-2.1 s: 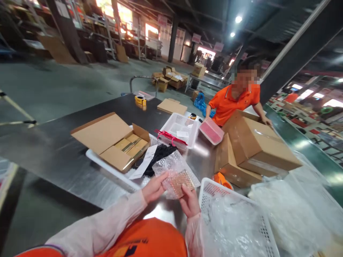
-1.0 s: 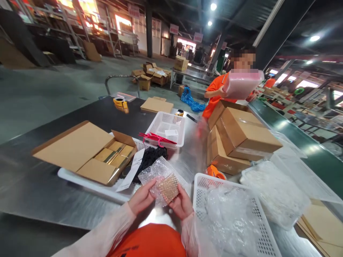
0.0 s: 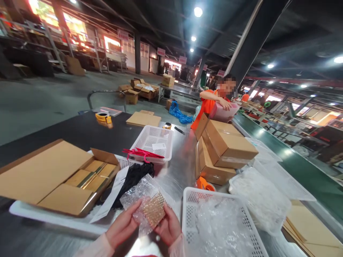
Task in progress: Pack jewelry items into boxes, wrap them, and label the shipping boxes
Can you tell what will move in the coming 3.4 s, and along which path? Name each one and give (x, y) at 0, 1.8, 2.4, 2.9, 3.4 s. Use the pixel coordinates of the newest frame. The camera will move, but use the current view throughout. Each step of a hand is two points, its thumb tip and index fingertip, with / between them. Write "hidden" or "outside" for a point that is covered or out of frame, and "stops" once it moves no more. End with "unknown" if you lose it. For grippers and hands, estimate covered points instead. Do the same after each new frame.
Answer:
bubble-wrapped gold box: (152, 210) (162, 226) (152, 219) (130, 192) (111, 216)
left hand: (146, 201)/(150, 196) (149, 221)/(159, 216) (153, 216)/(153, 210) (134, 193)/(129, 192) (108, 215)/(111, 212)
right hand: (164, 204)/(159, 203) (166, 209)/(167, 212) (211, 195)/(211, 196) (161, 224)/(154, 229) (144, 225)/(145, 223)

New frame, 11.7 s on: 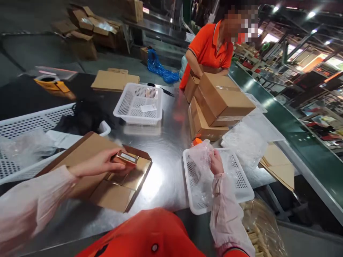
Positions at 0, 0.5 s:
small gold box: (125, 160) (153, 178)
left hand: (126, 166)/(130, 158) (158, 176)/(155, 170)

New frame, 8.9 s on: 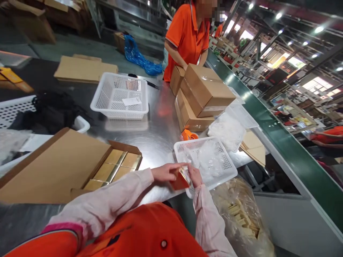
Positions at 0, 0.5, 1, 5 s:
small gold box: (181, 178) (173, 166) (168, 169) (173, 159)
clear bubble wrap bag: (190, 182) (185, 180) hidden (173, 156)
left hand: (176, 179)/(184, 173) (172, 172)/(172, 165) (175, 177)/(172, 169) unknown
right hand: (189, 162)/(188, 174) (186, 170)/(185, 172) unknown

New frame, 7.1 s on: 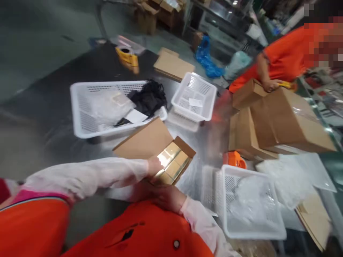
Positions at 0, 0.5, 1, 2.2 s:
small gold box: (163, 158) (186, 158) (231, 181) (214, 162)
clear bubble wrap bag: hidden (249, 193) (247, 198) (233, 182)
left hand: (159, 170)/(159, 172) (188, 169)/(182, 158) (236, 191)/(230, 178) (215, 164)/(216, 164)
right hand: (147, 207)/(143, 199) (237, 194)/(239, 193) (268, 197)/(258, 197) (248, 198)/(238, 192)

